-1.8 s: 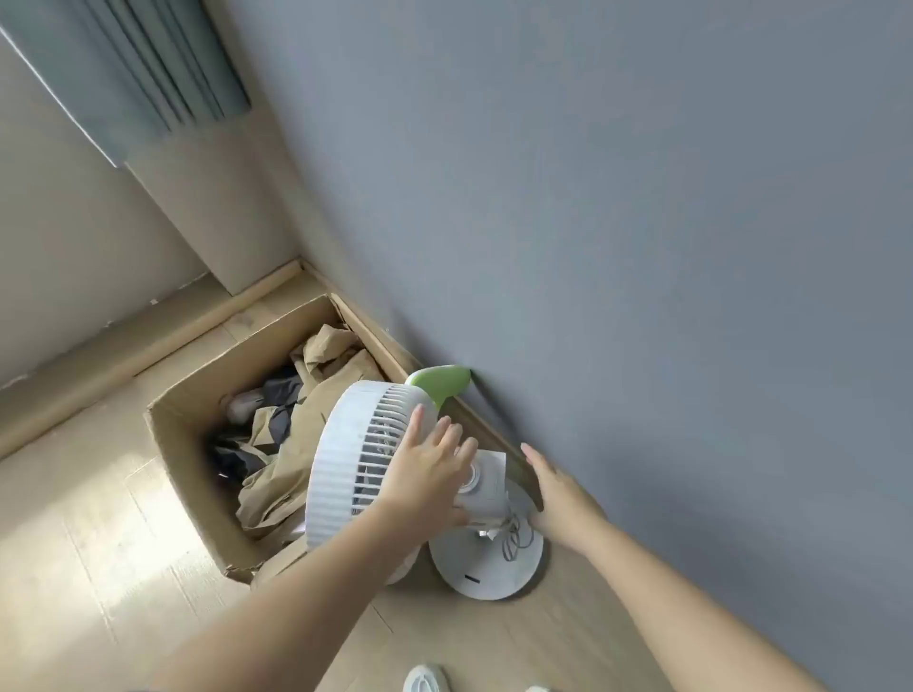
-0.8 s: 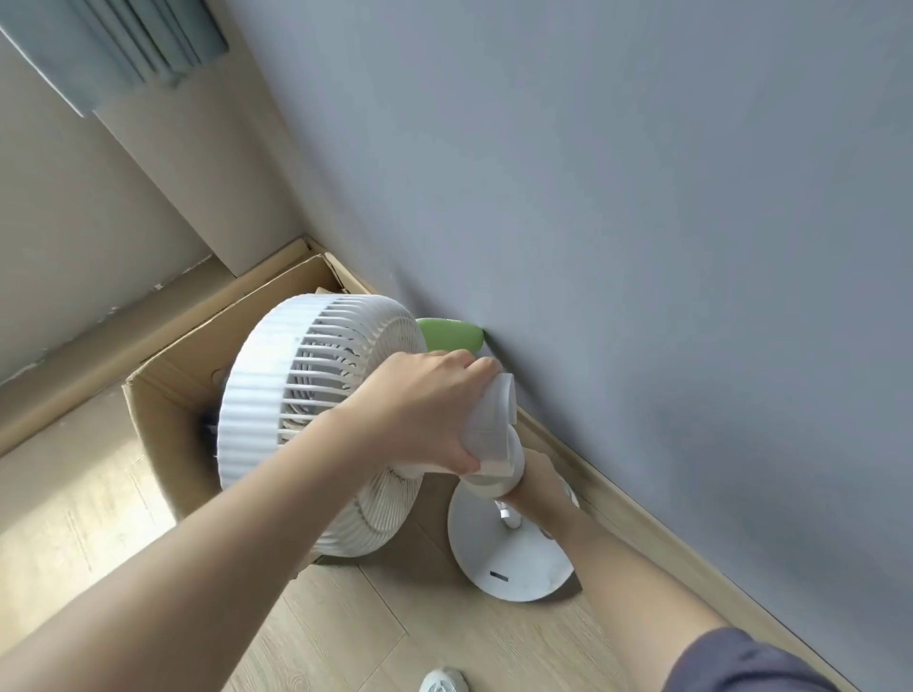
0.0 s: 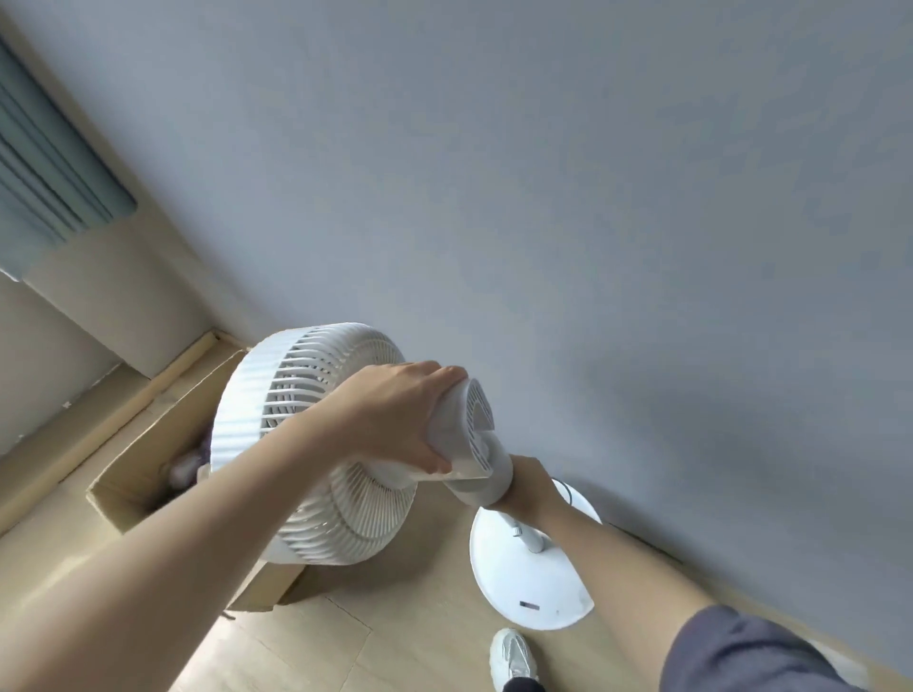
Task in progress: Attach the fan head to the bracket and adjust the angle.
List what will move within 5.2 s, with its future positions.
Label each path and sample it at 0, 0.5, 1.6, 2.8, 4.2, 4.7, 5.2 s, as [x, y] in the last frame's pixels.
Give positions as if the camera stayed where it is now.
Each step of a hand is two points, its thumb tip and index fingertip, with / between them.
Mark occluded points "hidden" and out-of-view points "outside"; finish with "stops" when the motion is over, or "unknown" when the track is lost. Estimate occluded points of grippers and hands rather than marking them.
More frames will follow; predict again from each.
white pedestal fan: [399, 468] [616, 570] outside outside outside outside outside
left hand: [458, 465]/[469, 378] [739, 611]/[753, 471] outside unknown
right hand: [489, 501]/[493, 498] [673, 607]/[678, 597] outside outside outside outside outside

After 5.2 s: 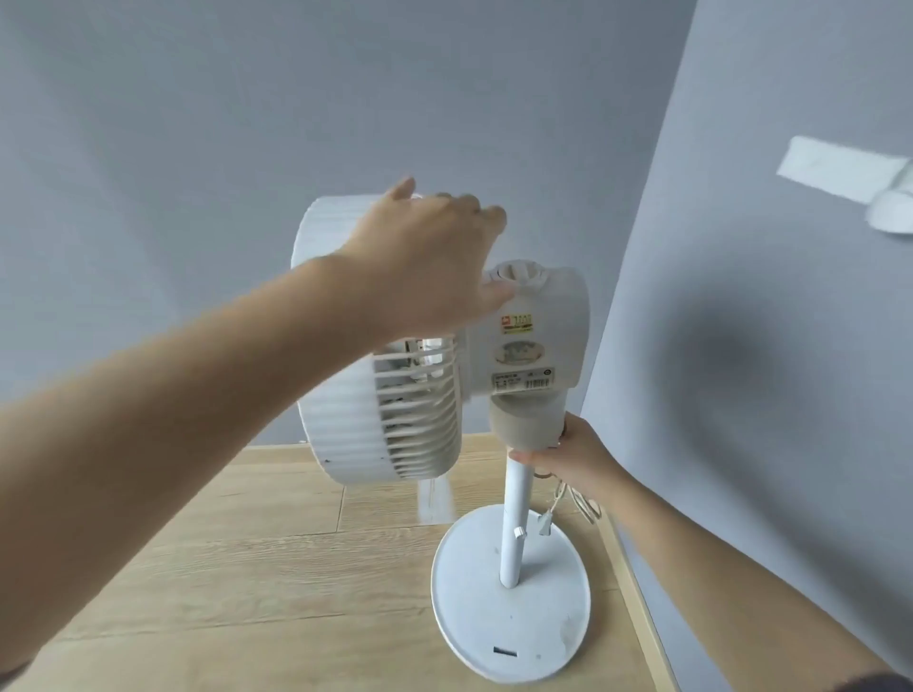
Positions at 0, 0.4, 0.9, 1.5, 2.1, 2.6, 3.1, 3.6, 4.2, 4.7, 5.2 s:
white pedestal fan: [459, 374] [465, 385] [510, 394] [568, 406] [574, 415] [561, 424] [538, 409] [531, 393] [553, 409] [572, 426] [563, 428]
white power cord with plug: [573, 498] [570, 524] [611, 528] [659, 535] [635, 511] stops
left hand: [523, 274]/[495, 221] [379, 225]/[356, 234] [425, 244]/[424, 265] [520, 256]/[509, 283] [535, 258]/[515, 271] [505, 257]/[469, 281] [505, 385]/[436, 220] [456, 328]/[440, 207] [452, 355]/[437, 225] [480, 369]/[454, 244] [472, 370]/[436, 251]
right hand: [514, 456]/[520, 435] [509, 469]/[520, 450] [548, 479]/[557, 458] [597, 497]/[602, 468] [628, 457]/[642, 394] [644, 438]/[705, 295] [614, 415]/[622, 302] [601, 416]/[642, 323] [615, 387]/[591, 291] [640, 394]/[604, 299] [628, 392]/[593, 297]

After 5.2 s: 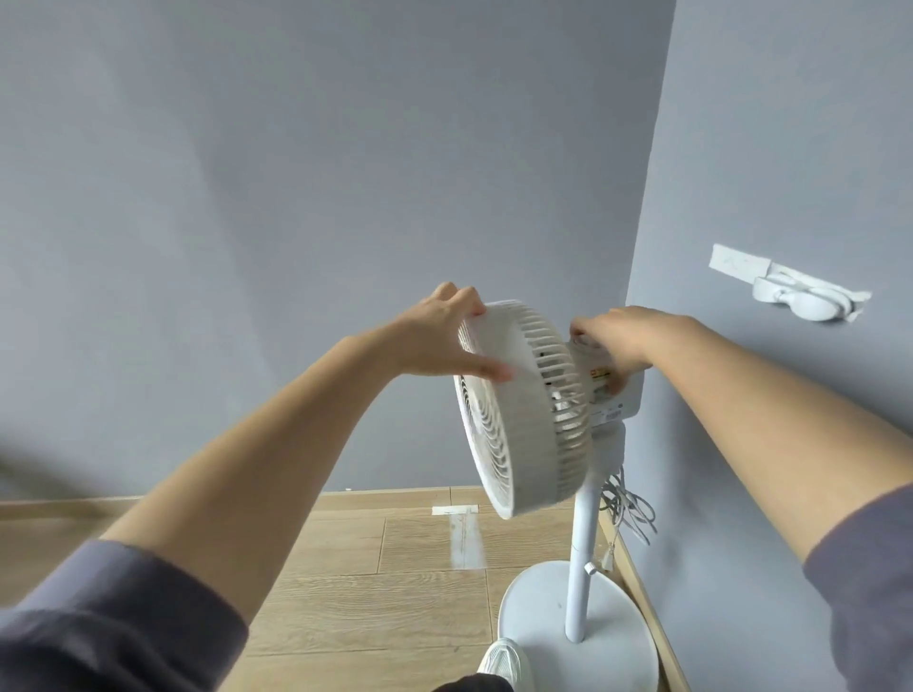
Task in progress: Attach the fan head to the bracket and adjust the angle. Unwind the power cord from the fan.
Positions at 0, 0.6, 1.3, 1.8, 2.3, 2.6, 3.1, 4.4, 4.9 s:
white pedestal fan: [568, 435] [572, 435] [575, 454] [577, 455] [562, 433] stops
white power cord with plug: [625, 507] [625, 507] [625, 507] [625, 507] [625, 507] [625, 507] [625, 507] [654, 547] [660, 545]
left hand: [506, 373]/[483, 313] [522, 375]/[491, 309] [530, 408]/[498, 326] [547, 399]/[534, 308] [632, 447]/[634, 394] [629, 526]/[630, 511] [604, 565]/[611, 543] [653, 556]/[646, 546] [636, 541]/[638, 539]
right hand: [605, 401]/[581, 343] [611, 401]/[578, 337] [631, 406]/[594, 350] [621, 415]/[612, 326] [694, 494]/[709, 412] [699, 535]/[719, 466] [646, 554]/[665, 507] [687, 543]/[675, 553] [682, 609]/[669, 616]

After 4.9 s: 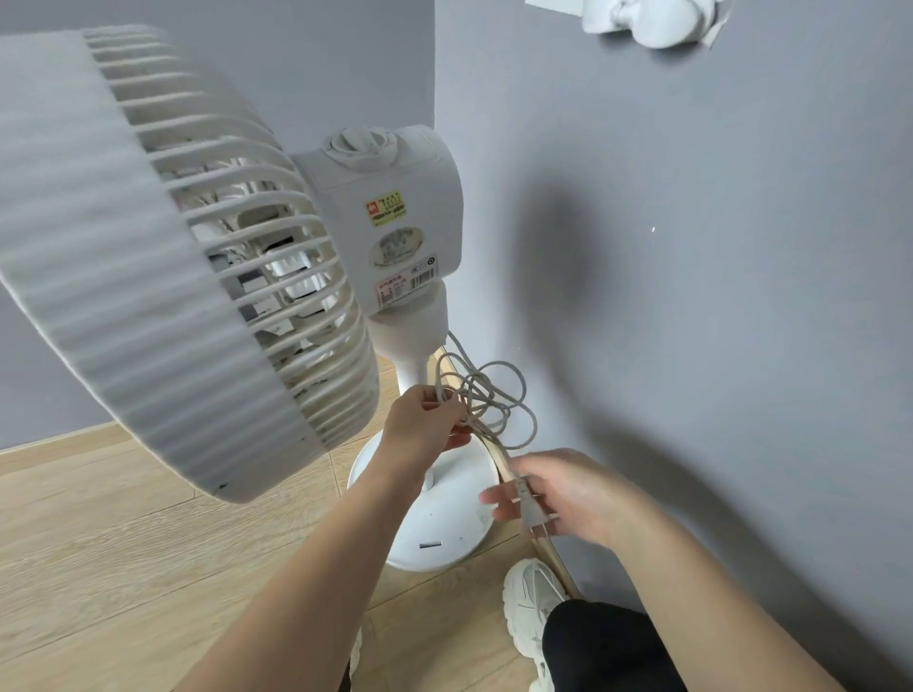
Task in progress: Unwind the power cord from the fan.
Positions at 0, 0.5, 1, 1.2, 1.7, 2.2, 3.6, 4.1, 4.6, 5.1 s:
right hand: [507, 468]/[494, 477] [530, 425]/[532, 429] [533, 425]/[541, 392] [527, 413]/[543, 387] [505, 417]/[509, 392] [512, 399]/[503, 394] [519, 439]/[509, 440] [524, 397]/[510, 381] [518, 385]/[503, 391] [489, 383]/[478, 393]

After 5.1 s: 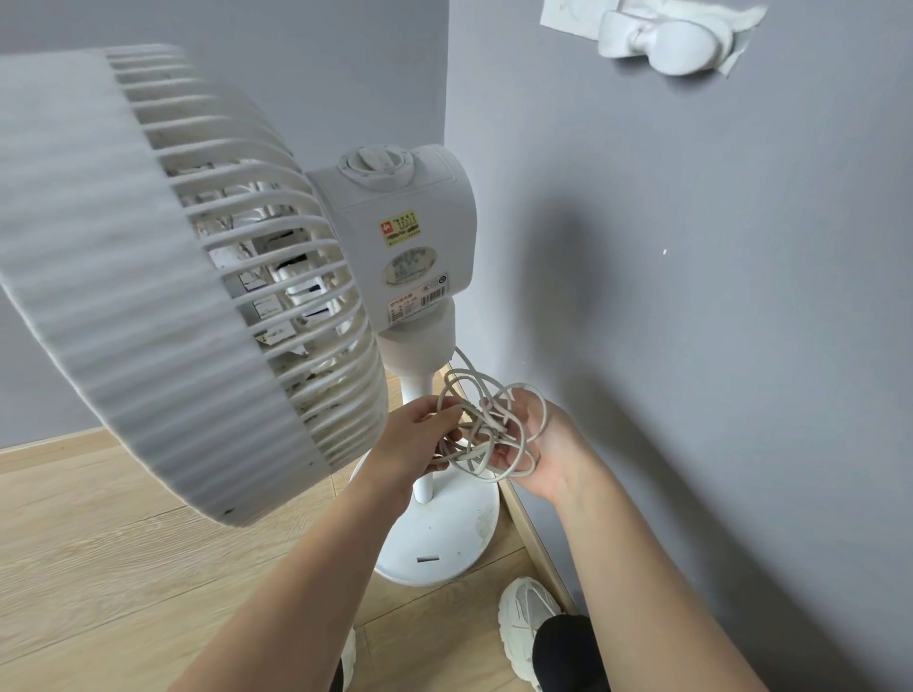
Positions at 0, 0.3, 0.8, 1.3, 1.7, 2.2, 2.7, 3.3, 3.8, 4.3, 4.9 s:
white power cord with plug: [488, 425] [481, 438] [474, 449] [473, 453] [474, 448] [464, 451] [472, 442] [477, 462] [476, 461] [464, 469] [456, 469]
left hand: [459, 408]/[467, 408] [440, 403]/[450, 399] [445, 406]/[450, 403] [428, 414]/[428, 420] [430, 415]/[433, 419] [415, 412]/[430, 418] [429, 409]/[450, 423] [438, 412]/[458, 435] [447, 401]/[452, 428] [450, 401]/[451, 433] [443, 420]/[448, 440]
right hand: [495, 400]/[484, 410] [530, 367]/[515, 366] [491, 405]/[488, 429] [523, 403]/[513, 415] [535, 369]/[567, 405] [574, 387]/[563, 399] [555, 394]/[547, 392] [517, 425]/[500, 417] [499, 405]/[487, 411] [479, 413]/[472, 417] [460, 430]/[454, 413]

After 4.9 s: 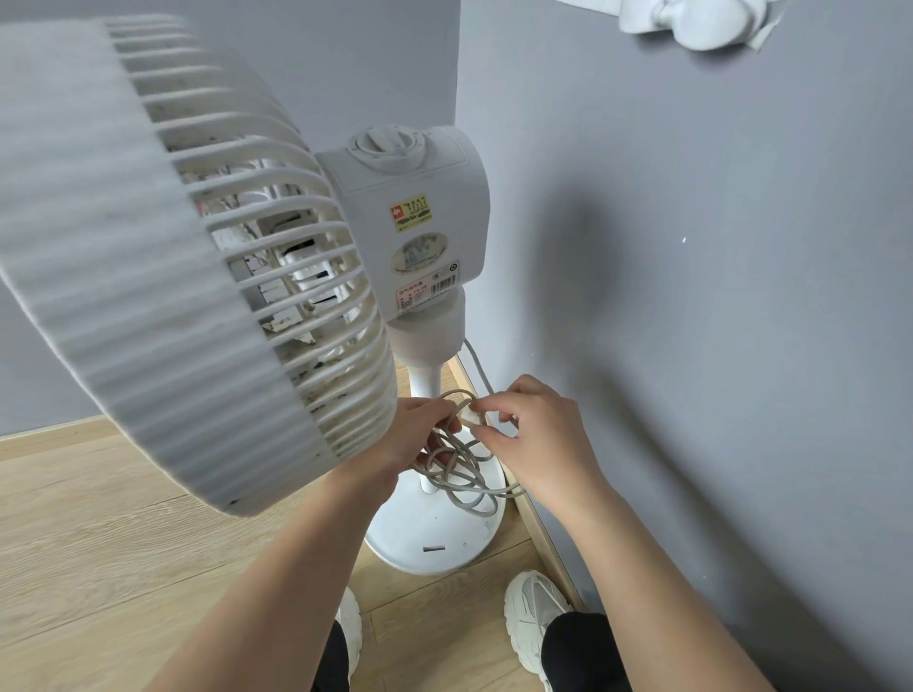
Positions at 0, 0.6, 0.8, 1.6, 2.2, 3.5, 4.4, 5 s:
white power cord with plug: [464, 461] [468, 449] [476, 434] [475, 448] [474, 457] [474, 422] [467, 422] [458, 410]
left hand: [451, 411]/[456, 432] [446, 417]/[461, 428] [436, 419]/[452, 432] [434, 435]/[444, 440] [424, 445]/[457, 443] [439, 418]/[456, 418] [444, 418]/[436, 412] [415, 428]/[426, 412]
right hand: [468, 422]/[462, 405] [497, 392]/[487, 392] [516, 364]/[513, 365] [515, 396]/[512, 388] [491, 406]/[476, 409] [496, 416]/[509, 428] [508, 426]/[505, 438] [522, 409]/[513, 405]

